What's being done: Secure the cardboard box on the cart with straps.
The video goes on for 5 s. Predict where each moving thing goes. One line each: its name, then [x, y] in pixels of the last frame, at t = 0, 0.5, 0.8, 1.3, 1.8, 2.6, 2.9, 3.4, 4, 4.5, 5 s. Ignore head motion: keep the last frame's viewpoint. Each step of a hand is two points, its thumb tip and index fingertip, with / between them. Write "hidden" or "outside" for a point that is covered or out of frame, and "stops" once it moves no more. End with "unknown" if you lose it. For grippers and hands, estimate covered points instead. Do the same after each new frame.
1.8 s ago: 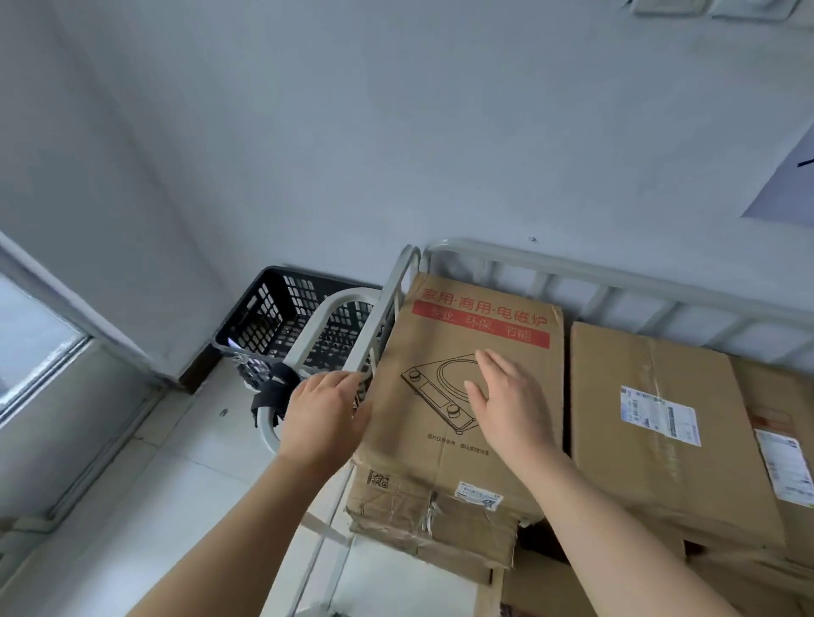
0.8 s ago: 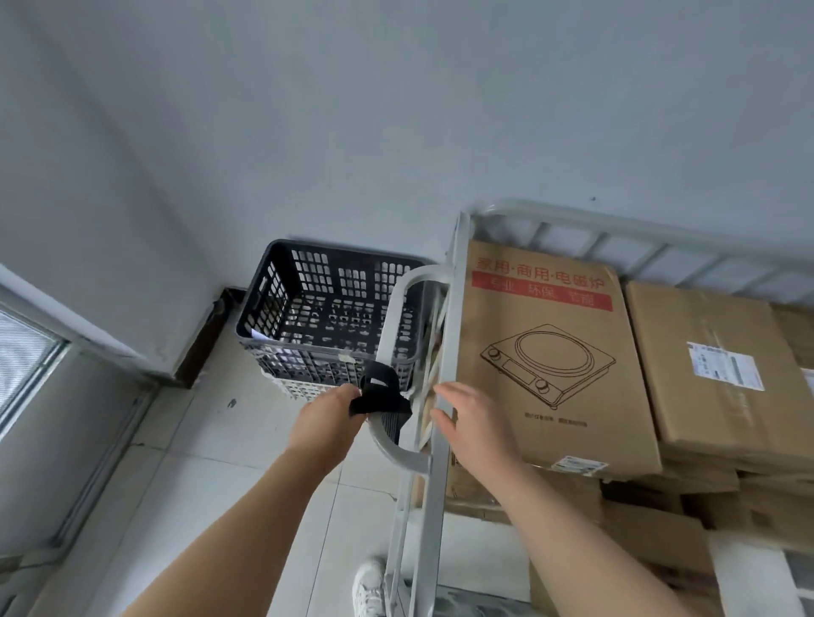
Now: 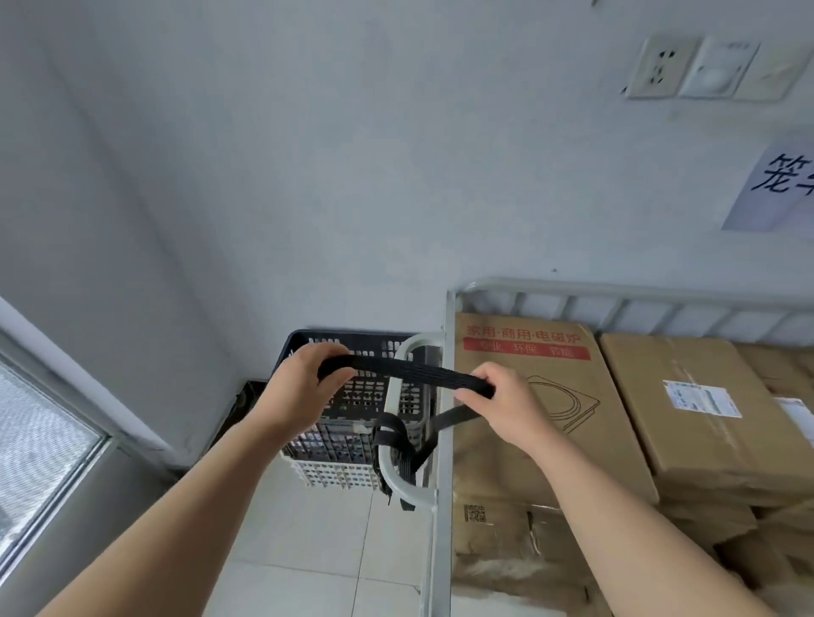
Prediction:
black elastic strap with hooks: [413, 373] [538, 372] [693, 412] outside [732, 390] [625, 364] [627, 373] [651, 423] [653, 440] [658, 438] [629, 447]
left hand: [351, 367]/[350, 352] [441, 381]/[435, 356] [544, 423]/[536, 420] [702, 473]/[627, 474] [586, 406]/[548, 385] [522, 370]/[509, 367] [521, 371]/[527, 381] [569, 380]/[569, 376] [542, 371]/[554, 371] [547, 373]/[558, 368] [503, 345]/[502, 345]
right hand: [457, 391]/[465, 393] [595, 382]/[618, 382] [769, 412]/[804, 423] outside [773, 388]/[779, 401] [652, 367]/[656, 373] [637, 385]/[634, 385] [604, 371]/[592, 359] [611, 368]/[612, 379] [613, 362]/[608, 368] [553, 355]/[549, 362]

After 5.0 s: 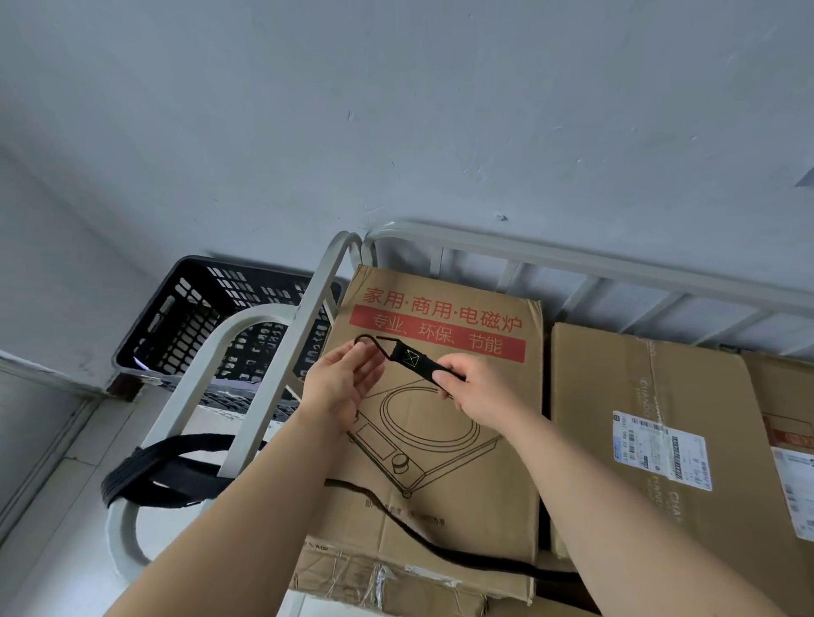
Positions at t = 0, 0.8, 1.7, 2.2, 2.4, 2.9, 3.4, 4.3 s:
black elastic strap with hooks: [483, 561] [440, 370] [549, 424] outside outside outside outside outside
left hand: [365, 346]/[368, 343] [366, 310]/[371, 306] [497, 390]/[499, 387] outside outside outside outside outside
right hand: [435, 373]/[428, 382] [386, 316]/[380, 323] [587, 436]/[600, 478] outside outside outside outside outside

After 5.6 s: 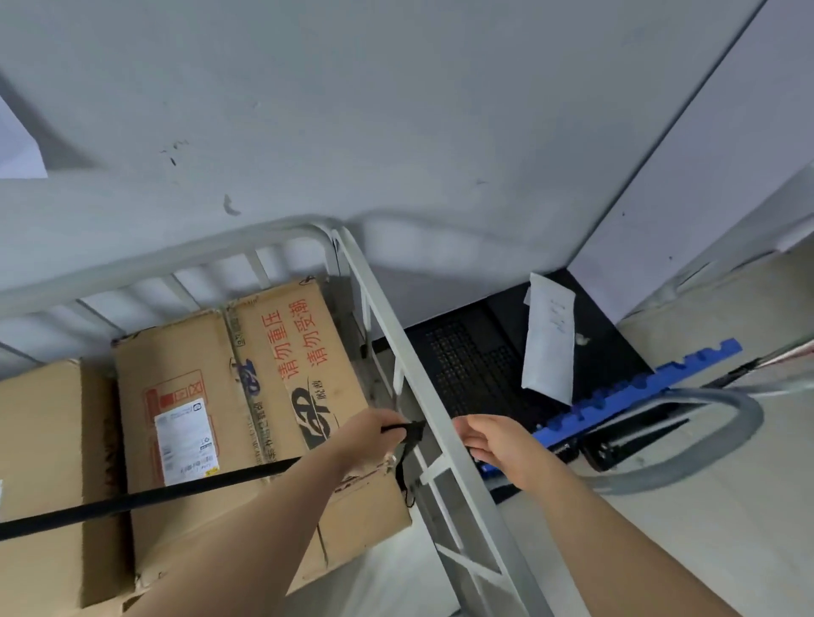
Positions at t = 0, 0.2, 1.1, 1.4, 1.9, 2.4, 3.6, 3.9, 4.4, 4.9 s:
black elastic strap with hooks: [254, 473] [261, 474] [252, 490] [304, 474] [293, 485] [270, 510] [313, 467] [332, 457] [312, 478] [198, 545]
left hand: [400, 428]/[412, 438] [411, 431]/[424, 437] [379, 452]/[386, 443] [452, 563]/[461, 505] [431, 568]/[419, 608] [360, 581]/outside [310, 539]/[303, 566] [301, 533]/[293, 554] [309, 577]/[296, 613] outside
right hand: [463, 426]/[448, 431] [442, 415]/[439, 415] [500, 482]/[493, 503] [498, 487]/[484, 503] [485, 504]/[471, 519] [459, 549]/[448, 556] [405, 499]/[401, 504] [413, 494]/[410, 491] [381, 519]/[379, 516] outside

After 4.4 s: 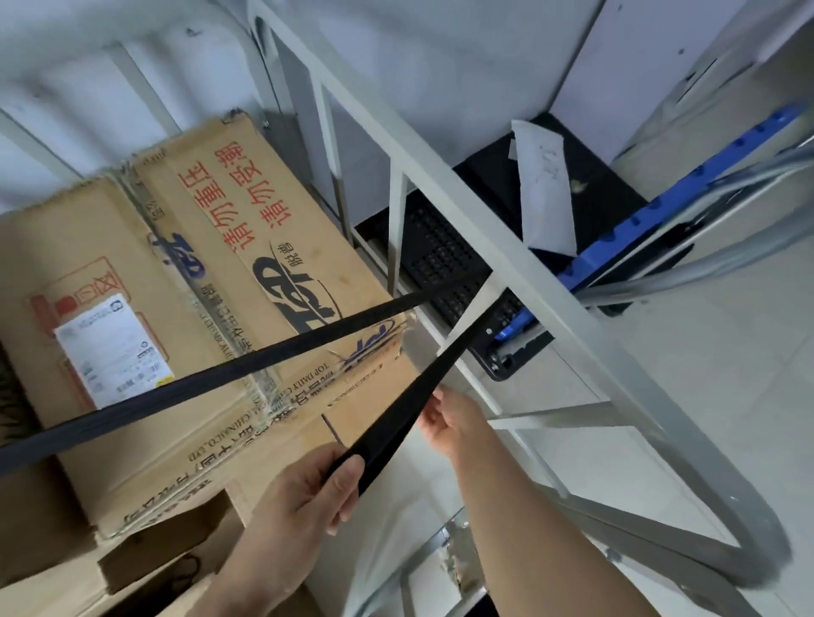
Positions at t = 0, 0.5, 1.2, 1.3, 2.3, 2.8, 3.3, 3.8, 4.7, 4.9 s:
black elastic strap with hooks: [324, 336] [270, 332] [187, 323] [174, 326] [72, 353] outside outside [85, 344] [12, 367] [12, 367]
left hand: [356, 454]/[350, 500] outside unknown
right hand: [417, 388]/[413, 387] [417, 506]/[406, 497] unknown

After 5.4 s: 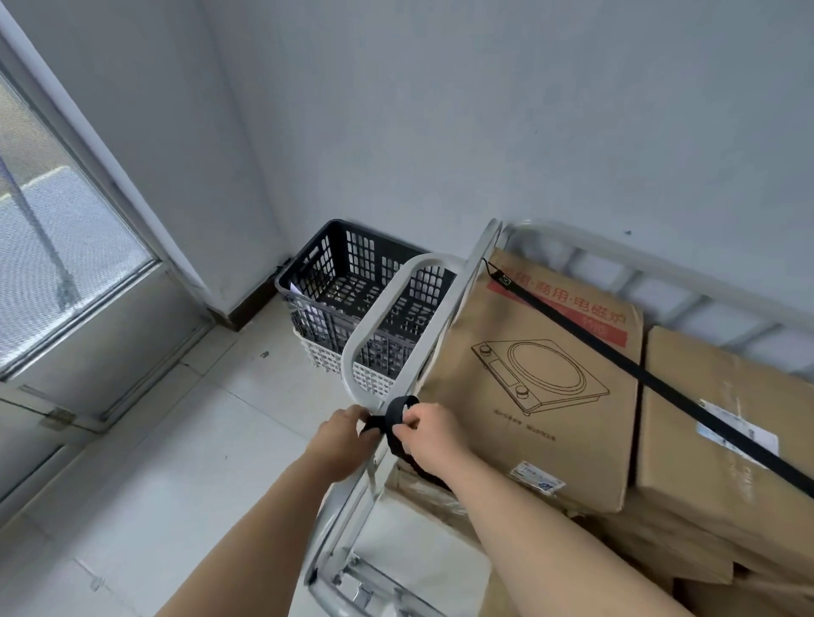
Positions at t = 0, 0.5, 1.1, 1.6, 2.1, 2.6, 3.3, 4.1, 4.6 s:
black elastic strap with hooks: [397, 426] [479, 400] outside [734, 528] [701, 500] [676, 482] [565, 459] [513, 419] [506, 425]
left hand: [377, 427]/[369, 416] [409, 409]/[405, 405] [495, 460]/[485, 464] [751, 550]/[761, 521] [767, 521]/[745, 477] [651, 470]/[669, 466] [505, 427]/[531, 431] [441, 373]/[450, 370] [436, 372]/[446, 372]
right hand: [397, 428]/[405, 436] [566, 392]/[557, 403] outside outside outside outside [688, 496]/[720, 536] [587, 416]/[585, 430] [569, 424]/[566, 437]

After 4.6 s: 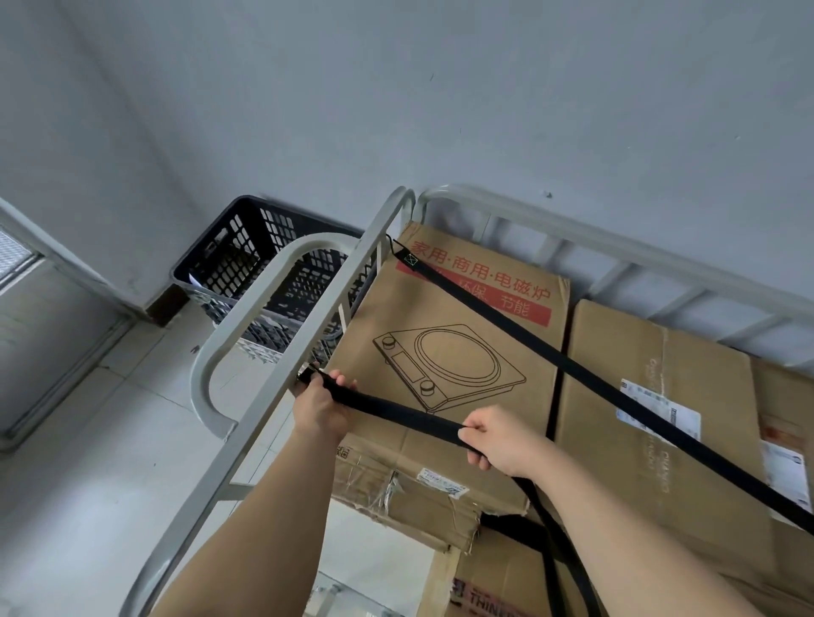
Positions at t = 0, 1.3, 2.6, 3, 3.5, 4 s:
black elastic strap with hooks: [420, 421] outside outside outside outside outside
left hand: [322, 375]/[330, 375] outside outside outside outside outside
right hand: [461, 430]/[457, 445] outside outside outside outside outside

